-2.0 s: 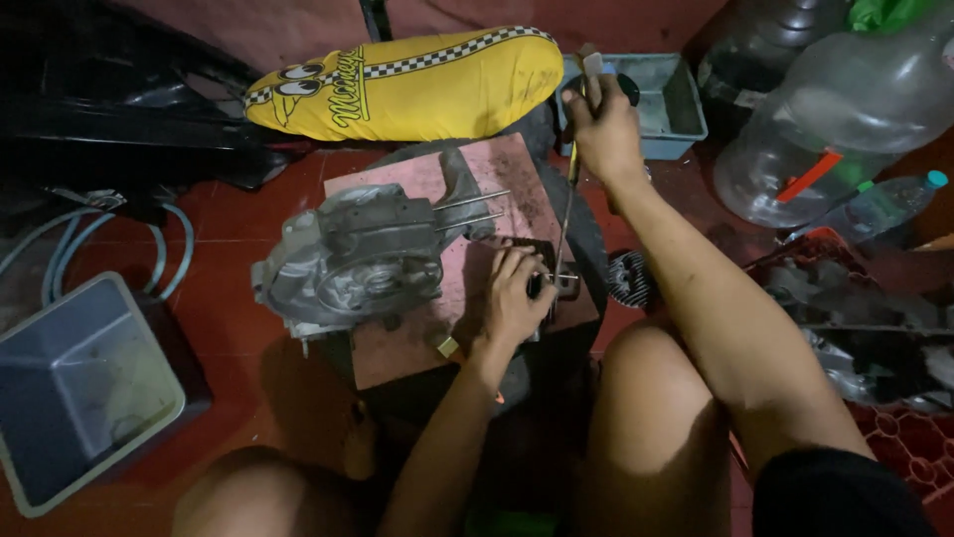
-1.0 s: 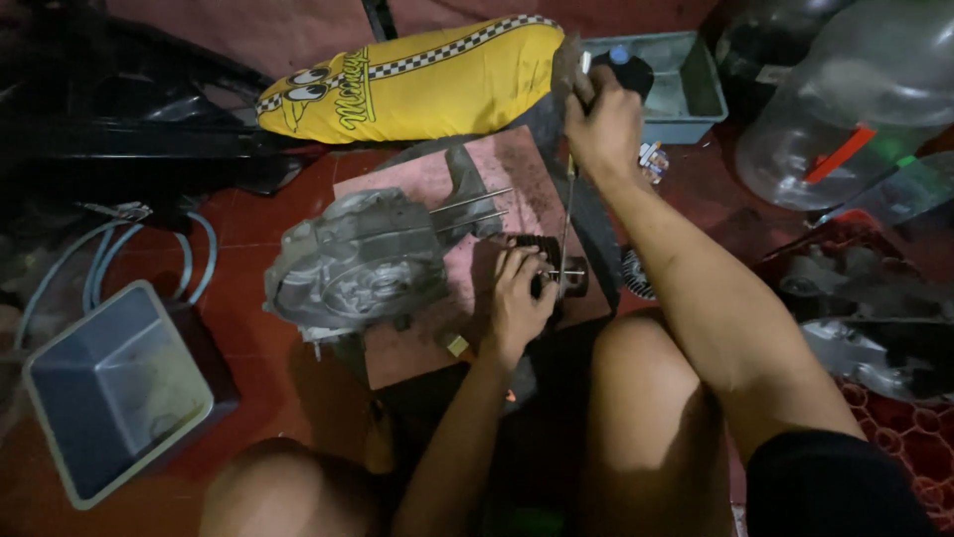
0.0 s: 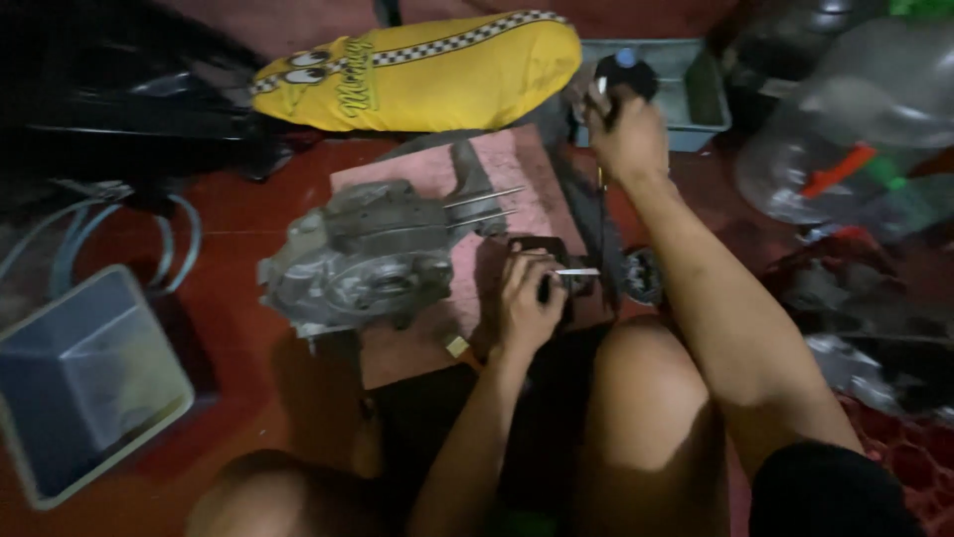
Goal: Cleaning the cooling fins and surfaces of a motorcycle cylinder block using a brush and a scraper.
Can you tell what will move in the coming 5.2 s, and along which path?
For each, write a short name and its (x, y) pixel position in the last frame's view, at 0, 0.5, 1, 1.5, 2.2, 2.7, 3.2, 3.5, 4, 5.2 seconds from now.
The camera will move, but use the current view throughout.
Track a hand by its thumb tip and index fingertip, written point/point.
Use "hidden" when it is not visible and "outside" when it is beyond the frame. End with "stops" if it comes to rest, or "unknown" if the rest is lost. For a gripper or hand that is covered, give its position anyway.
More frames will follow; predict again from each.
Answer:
hammer with steel head: (593, 98) (841, 86) (677, 193) (649, 202) (667, 179) (710, 160) (737, 180) (838, 165) (743, 190) (946, 130)
long metal-handled scraper: (602, 201) (685, 186) (626, 257) (610, 253) (616, 230) (619, 215) (630, 237) stops
black finned cylinder block: (546, 273) (551, 288) (532, 255) stops
left hand: (555, 281)/(555, 271) (534, 254)/(536, 243) (534, 213)/(545, 224) (494, 204)/(510, 261) (641, 258)/(601, 207) (616, 250)/(599, 226) (619, 265)/(609, 237) (615, 269)/(605, 239) stops
right hand: (594, 117)/(613, 102) (771, 99)/(806, 61) (662, 215)/(675, 200) (647, 246)/(673, 187) (632, 208)/(659, 191) (706, 206)/(725, 208) (731, 215)/(755, 178) (796, 209)/(807, 180) (751, 212)/(749, 189) (911, 171)/(895, 156)

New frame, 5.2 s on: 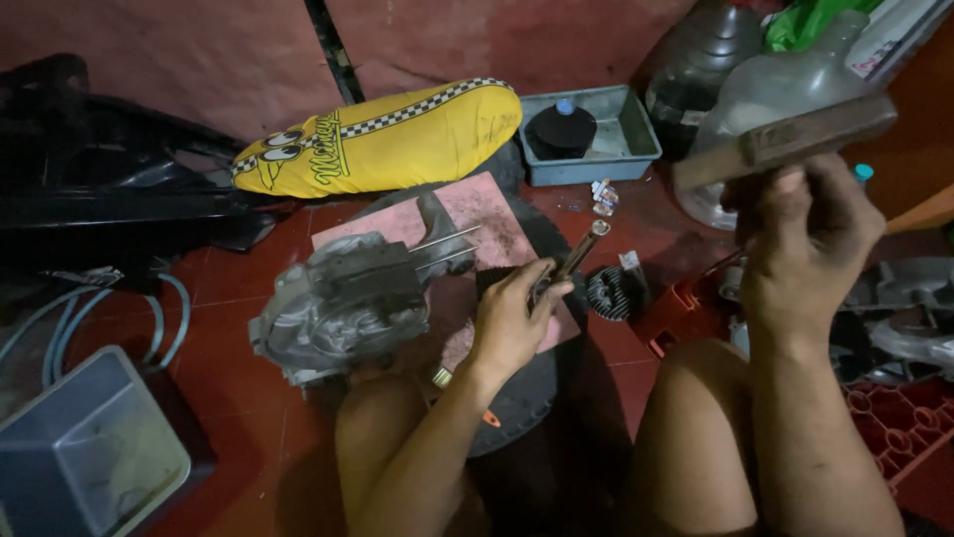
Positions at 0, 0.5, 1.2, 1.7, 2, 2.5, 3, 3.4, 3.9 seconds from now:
hammer with steel head: (783, 146) (791, 146) (685, 185) (690, 165) (689, 177) (686, 187) (711, 181) (886, 149) (657, 178)
right hand: (765, 180)/(756, 170) (772, 178)/(757, 166) (673, 215)/(688, 206) (695, 208)/(696, 177) (690, 219)/(693, 195) (691, 220)/(692, 205) (709, 218)/(711, 200) (803, 198)/(810, 177) (642, 223)/(644, 201)

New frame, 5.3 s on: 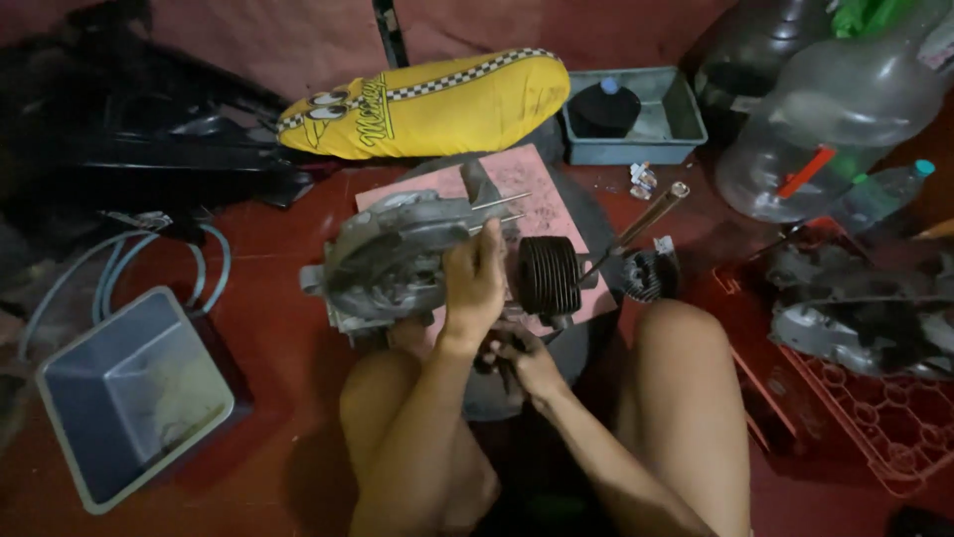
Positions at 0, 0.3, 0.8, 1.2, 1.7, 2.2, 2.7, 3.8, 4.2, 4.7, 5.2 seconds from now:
hammer with steel head: (504, 361) (495, 360) (526, 394) stops
long metal-handled scraper: (623, 242) (623, 242) (623, 242) (652, 211) (563, 240) (657, 176) (661, 187) (635, 190) (638, 187) (657, 190) (626, 196)
black finned cylinder block: (547, 276) (547, 276) (583, 283) (583, 280) (574, 275) (575, 275) stops
left hand: (488, 222)/(499, 274) (479, 233)/(499, 254) (565, 253)/(556, 254) (561, 239)/(554, 243) stops
right hand: (494, 344)/(492, 328) (486, 357)/(488, 341) (660, 253)/(732, 210) (667, 163)/(647, 172) (566, 205)/(567, 209) (666, 146)/(669, 139) (664, 159)/(662, 164) (632, 163)/(633, 175) (634, 164)/(638, 176) (655, 161)/(658, 172) (621, 168)/(620, 178)

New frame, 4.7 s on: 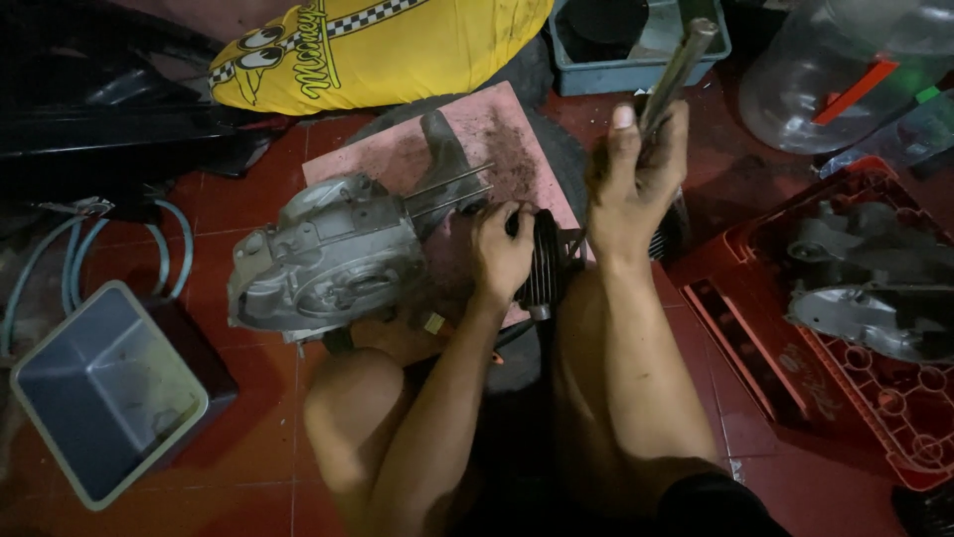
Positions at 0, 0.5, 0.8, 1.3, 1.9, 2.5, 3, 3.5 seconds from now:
long metal-handled scraper: (641, 137) (604, 143) (604, 142) (586, 147) (548, 184) (642, 174) (667, 257) (723, 346)
left hand: (527, 214)/(530, 210) (531, 206)/(528, 209) (529, 206)/(528, 208) (527, 205)/(520, 203) (533, 215)/(528, 212) (521, 237)/(521, 230) (485, 294)/(509, 300) (534, 304)/(517, 261)
right hand: (623, 115)/(630, 129) (582, 121)/(582, 135) (580, 124)/(576, 141) (561, 167)/(581, 155) (556, 218)/(558, 224) (602, 234)/(624, 221) (615, 307)/(625, 310) (674, 323)/(657, 310)

